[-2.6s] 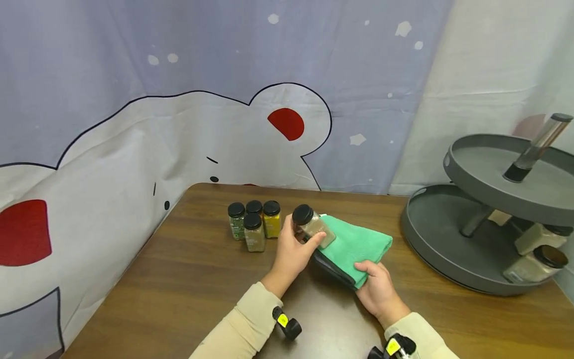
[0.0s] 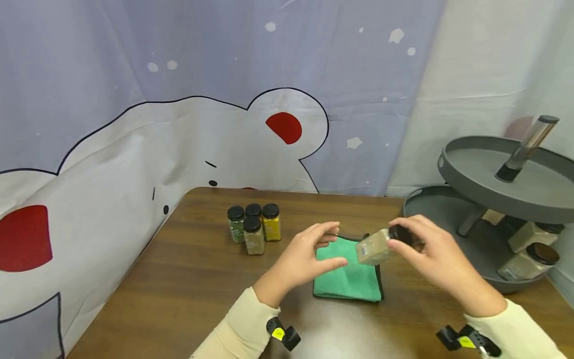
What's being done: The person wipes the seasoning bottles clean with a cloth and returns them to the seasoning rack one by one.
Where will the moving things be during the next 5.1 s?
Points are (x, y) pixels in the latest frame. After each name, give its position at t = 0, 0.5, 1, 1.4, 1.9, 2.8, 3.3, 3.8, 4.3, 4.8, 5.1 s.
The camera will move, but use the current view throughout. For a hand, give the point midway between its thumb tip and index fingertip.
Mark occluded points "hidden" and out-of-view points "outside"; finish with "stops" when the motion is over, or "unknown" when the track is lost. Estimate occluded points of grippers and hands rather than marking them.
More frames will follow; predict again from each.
green cloth: (349, 276) (349, 276) (349, 276) (349, 276) (349, 276) (349, 276) (344, 264) (367, 236) (354, 245) (354, 241) (354, 239)
pale beige spice jar: (383, 244) (477, 253) (485, 260) (493, 263) (527, 265) stops
tan spice jar: (254, 235) (254, 235) (254, 235) (254, 235) (254, 235) (255, 239) (283, 249) (321, 257) (325, 255) stops
left hand: (342, 243) (324, 234) (321, 233) (320, 234) (317, 233) (258, 221) (288, 239) (322, 252) stops
right hand: (386, 234) (473, 239) (478, 249) (487, 255) (524, 253) (393, 262) (341, 284) (367, 241) (347, 248) (345, 252) (344, 254)

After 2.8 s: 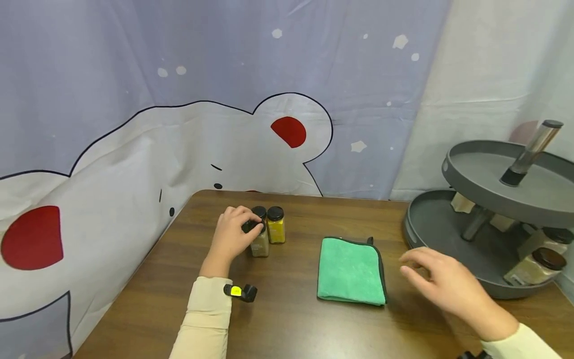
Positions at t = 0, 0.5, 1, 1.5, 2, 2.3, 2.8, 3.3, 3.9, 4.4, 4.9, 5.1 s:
green cloth: (351, 271) (349, 266) (371, 238) (358, 247) (358, 243) (358, 240) (354, 245) (355, 240) (356, 240) stops
tan spice jar: (259, 240) (287, 251) (325, 259) (329, 258) (331, 260) (331, 259) (331, 257) (330, 252) (332, 253) stops
left hand: (263, 223) (292, 241) (326, 254) (330, 254) (329, 253) (329, 254) (332, 254) (330, 248) (332, 250) (322, 243) (332, 251) (333, 253)
right hand: (397, 265) (345, 287) (371, 244) (351, 251) (349, 255) (348, 257) (344, 258) (347, 257) (347, 255) (346, 256) (342, 259) (342, 258)

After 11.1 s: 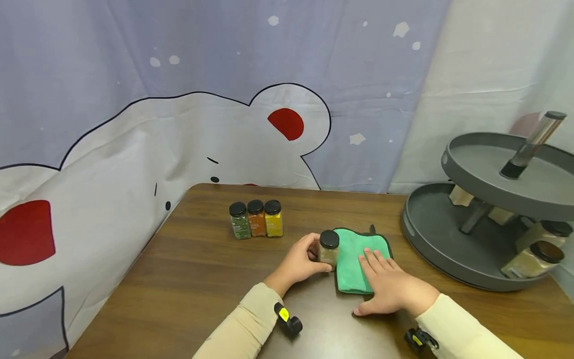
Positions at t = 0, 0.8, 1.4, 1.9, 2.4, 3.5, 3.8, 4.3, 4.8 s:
green cloth: (361, 259) (365, 262) (365, 262) (365, 262) (365, 262) (365, 262) (365, 262) (360, 258) (356, 239)
tan spice jar: (328, 249) (394, 214) (484, 250) (488, 257) (494, 259) (524, 261) stops
yellow spice jar: (274, 218) (274, 218) (274, 218) (274, 218) (274, 218) (274, 218) (277, 217) (300, 235) (322, 249)
left hand: (328, 253) (323, 242) (324, 247) (324, 248) (323, 250) (307, 230) (276, 207) (303, 225) (322, 242)
right hand: (353, 276) (394, 210) (480, 238) (485, 247) (491, 250) (514, 240) (441, 257) (360, 275) (361, 246)

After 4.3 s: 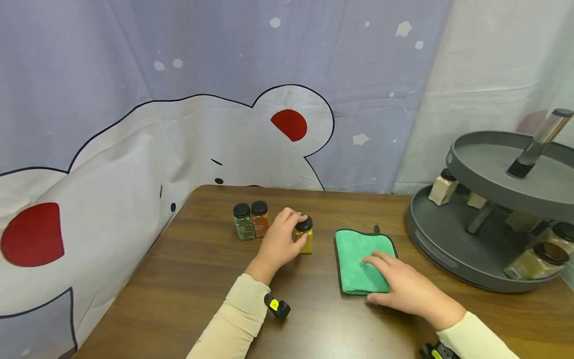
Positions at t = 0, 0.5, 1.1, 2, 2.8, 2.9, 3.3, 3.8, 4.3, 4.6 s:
green cloth: (364, 258) (360, 239) (354, 236) stops
yellow spice jar: (304, 235) (326, 249) (330, 251) (331, 252) (326, 246) (326, 246) (327, 248) stops
left hand: (307, 225) (326, 243) (332, 246) (328, 245) (328, 243) (329, 243) (329, 244) (323, 246) (330, 248) (332, 247)
right hand: (364, 276) (365, 247) (346, 242) (347, 246) (340, 247) stops

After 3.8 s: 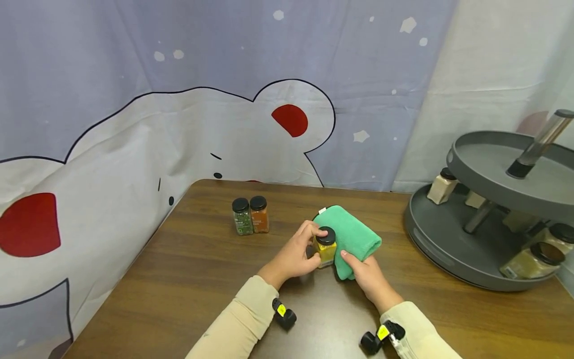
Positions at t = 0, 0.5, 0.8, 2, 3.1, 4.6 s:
left hand: (322, 243) (329, 245) (331, 244) (327, 243) (335, 245) (332, 242)
right hand: (341, 245) (340, 244) (339, 244) (341, 247) (343, 244) (358, 238)

